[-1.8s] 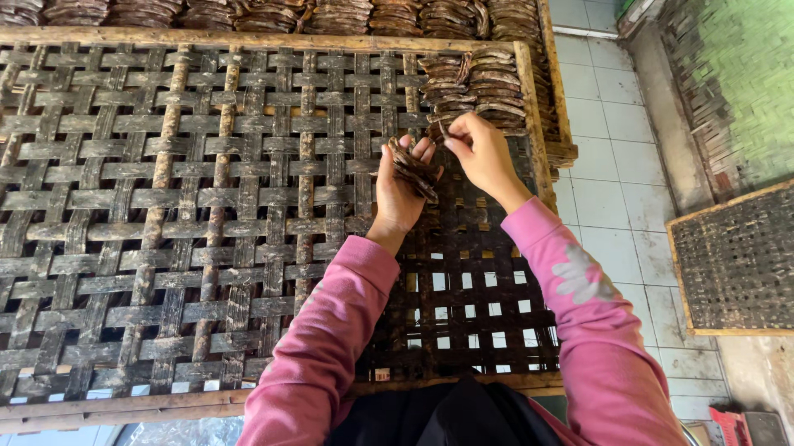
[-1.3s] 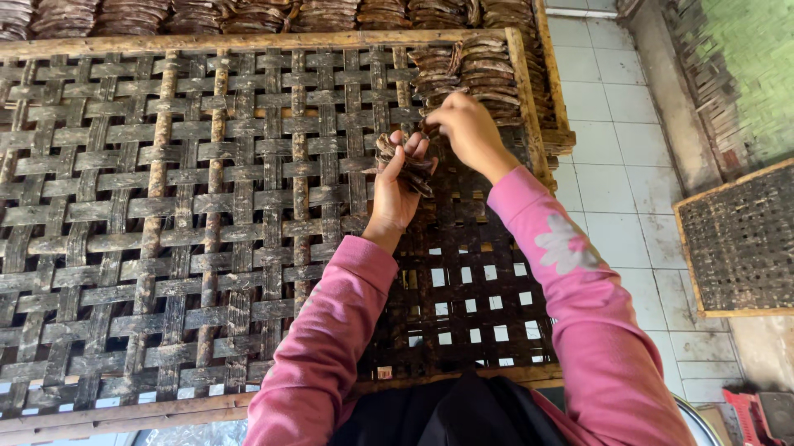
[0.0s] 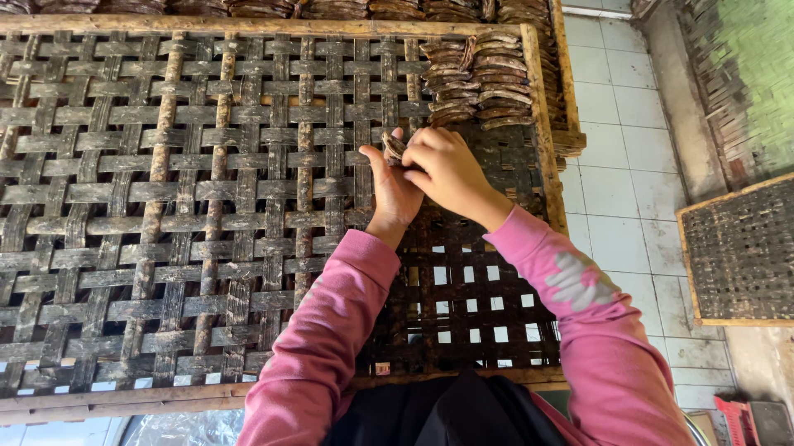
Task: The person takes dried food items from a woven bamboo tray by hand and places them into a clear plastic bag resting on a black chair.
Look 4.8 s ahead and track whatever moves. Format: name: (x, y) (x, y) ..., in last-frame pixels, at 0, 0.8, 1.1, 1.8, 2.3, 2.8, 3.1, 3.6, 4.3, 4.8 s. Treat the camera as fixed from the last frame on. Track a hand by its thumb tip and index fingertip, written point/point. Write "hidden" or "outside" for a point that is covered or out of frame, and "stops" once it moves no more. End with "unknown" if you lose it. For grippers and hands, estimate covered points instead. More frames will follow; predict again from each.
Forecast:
bunch of dried brown strips: (397, 154) (402, 154) (407, 164) (411, 162) (411, 162) (409, 164) (409, 162) (413, 161) (422, 169) (496, 199)
left hand: (360, 151)/(403, 130) (400, 144)/(402, 129) (408, 145)/(404, 127) (397, 143)/(408, 125) (406, 147)/(405, 127) (406, 149)/(404, 129) (402, 149)/(405, 127) (408, 147)/(410, 130) (413, 152)/(419, 135) (499, 179)/(507, 168)
right hand: (407, 175)/(411, 162) (422, 154)/(424, 149) (451, 127)/(440, 118) (415, 136)/(416, 131) (457, 103)/(441, 99) (440, 117)/(433, 119) (460, 77)/(448, 72) (426, 111)/(413, 102) (457, 168)/(447, 146) (558, 294)/(586, 264)

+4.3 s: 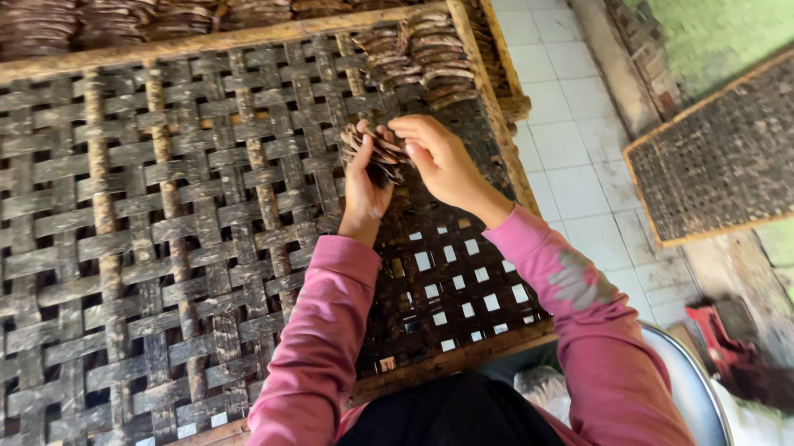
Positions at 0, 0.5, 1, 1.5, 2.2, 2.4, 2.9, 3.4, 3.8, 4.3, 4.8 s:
bunch of dried brown strips: (376, 152) (452, 166) (741, 351) outside outside outside (544, 442) (544, 435) (545, 432) hidden hidden
clear plastic bag: (542, 390) (542, 390) (542, 390) (542, 390) (542, 390) outside (566, 435) (572, 426) (578, 435) outside outside
left hand: (364, 138)/(366, 120) (450, 146)/(456, 135) (774, 356)/(764, 321) outside/(596, 436) outside/(577, 432) outside/(542, 424) outside/(519, 444) outside outside outside outside/(559, 442)
right hand: (409, 144)/(394, 125) (526, 243)/(544, 208) (780, 412)/outside outside outside outside (543, 442)/(554, 426) (555, 416)/(566, 417) (547, 408)/(535, 410) (560, 435)/(559, 435) outside

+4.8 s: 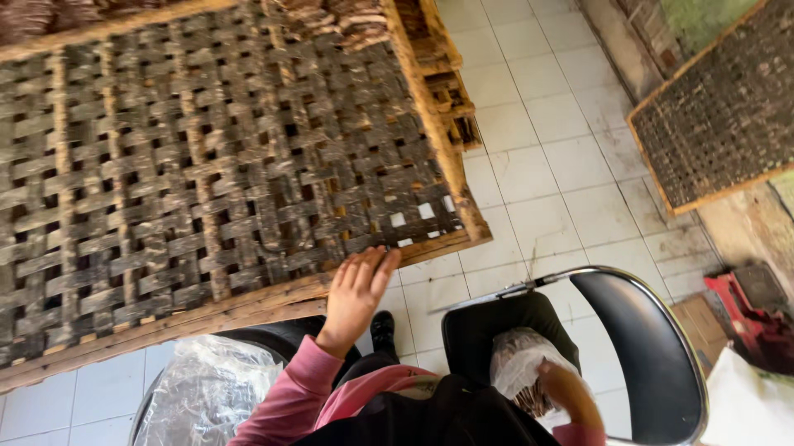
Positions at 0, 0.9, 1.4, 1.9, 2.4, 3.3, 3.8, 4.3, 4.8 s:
woven bamboo tray: (186, 167) (131, 235) (138, 237) (147, 275) (100, 270) stops
bunch of dried brown strips: hidden hidden hidden hidden (364, 155) (330, 159) (318, 163) (331, 171) (318, 175)
left hand: (379, 277)/(391, 250) (312, 402)/(308, 394) (292, 400)/(305, 382) outside/(289, 414) (349, 181)/(344, 153) (307, 149)/(309, 131) (294, 151)/(312, 132) (298, 158)/(309, 136) (287, 159)/(310, 145)
right hand: (539, 359)/(547, 355) (461, 272)/(443, 254) (435, 305)/(422, 289) (418, 341)/(408, 325) (381, 220)/(379, 210) (377, 166)/(363, 151) (325, 158)/(322, 151) (365, 142)/(360, 133) (325, 162)/(326, 158)

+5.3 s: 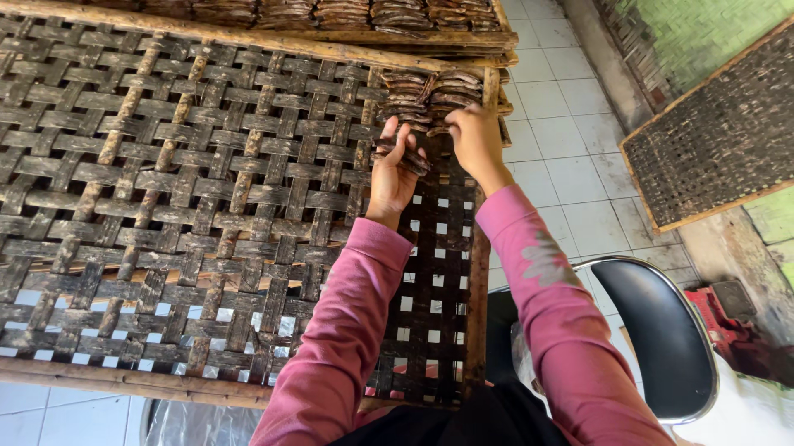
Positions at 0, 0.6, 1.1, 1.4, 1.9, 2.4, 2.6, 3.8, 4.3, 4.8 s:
bunch of dried brown strips: (402, 155) (400, 148) (400, 156) (399, 154) (387, 153) (377, 155) (378, 153) (431, 158) (576, 274) (538, 379)
left hand: (397, 139)/(393, 118) (372, 132)/(399, 119) (376, 134)/(391, 120) (363, 135)/(393, 119) (346, 142)/(372, 124) (350, 139)/(357, 124) (349, 139)/(358, 125) (425, 145)/(436, 128) (596, 272)/(593, 273) (525, 361)/(524, 364)
right hand: (451, 125)/(445, 116) (408, 139)/(411, 135) (454, 127)/(442, 118) (440, 119)/(435, 113) (409, 119)/(403, 110) (428, 119)/(429, 113) (420, 105)/(421, 100) (441, 163)/(445, 146) (584, 280)/(586, 263) (566, 381)/(564, 375)

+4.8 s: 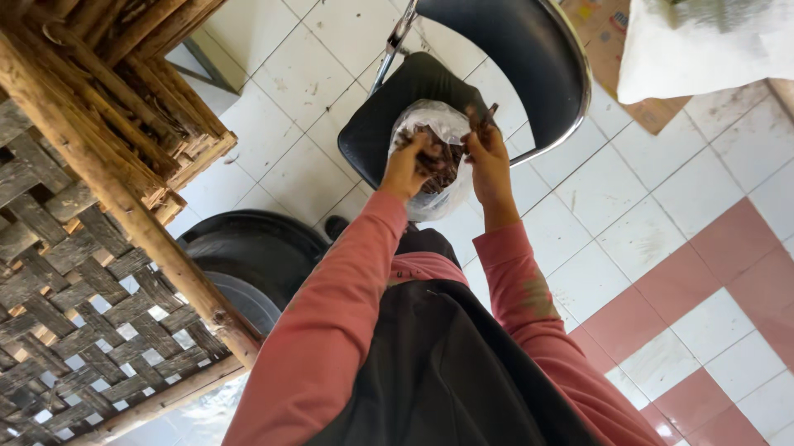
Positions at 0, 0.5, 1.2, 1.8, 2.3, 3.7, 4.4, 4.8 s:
woven bamboo tray: (68, 291) (68, 291) (68, 291) (68, 291) (68, 291) (68, 291) (68, 291) outside
bunch of dried brown strips: (437, 151) (441, 151) (391, 176) (424, 149) (420, 153) hidden hidden hidden
clear plastic bag: (431, 155) (445, 142) (439, 137) (428, 148) (423, 146) (416, 151) (453, 182) (411, 275)
left hand: (418, 134)/(422, 135) (419, 186)/(384, 175) (408, 181)/(384, 168) (439, 169)/(414, 142) (385, 168)/(372, 146) (394, 185)/(380, 164) (361, 260)/(365, 235) (267, 371)/(268, 350)
right hand: (467, 140)/(466, 129) (418, 166)/(424, 152) (426, 185)/(436, 171) (433, 152)/(428, 142) (405, 153)/(411, 141) (399, 134)/(409, 122) (459, 138)/(460, 135) (357, 143)/(329, 130)

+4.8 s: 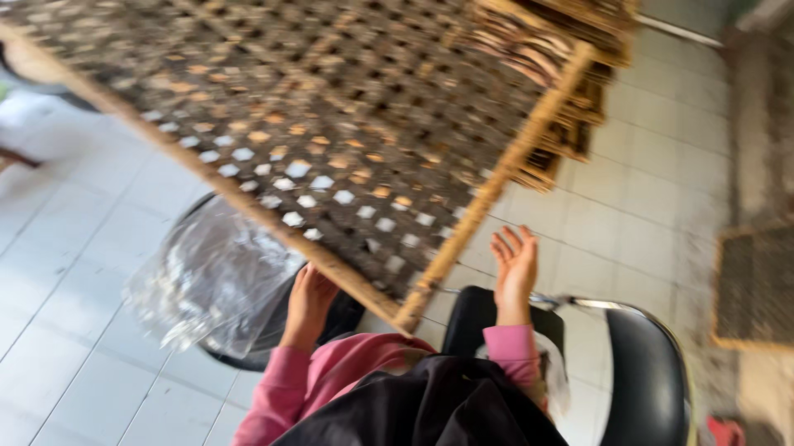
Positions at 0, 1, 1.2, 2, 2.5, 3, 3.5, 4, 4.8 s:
woven bamboo tray: (298, 105) (238, 86) (270, 72) (294, 27) stops
bunch of dried brown strips: (515, 59) (515, 59) (515, 59) (515, 59) (481, 117) (474, 119) (478, 123) (473, 120) (473, 117)
left hand: (310, 269)/(321, 264) (247, 219)/(198, 210) (253, 217)/(205, 205) (451, 111)/(461, 104) (475, 108)/(484, 94) (465, 104)/(491, 92) (460, 103)/(487, 95) (454, 102)/(488, 95) (446, 102)/(484, 94)
right hand: (534, 241)/(517, 228) (444, 203)/(457, 189) (453, 219)/(470, 207) (524, 129)/(529, 117) (500, 120)/(504, 113) (530, 110)/(530, 105) (521, 95)/(517, 83) (548, 51)/(545, 38) (507, 85)/(508, 80)

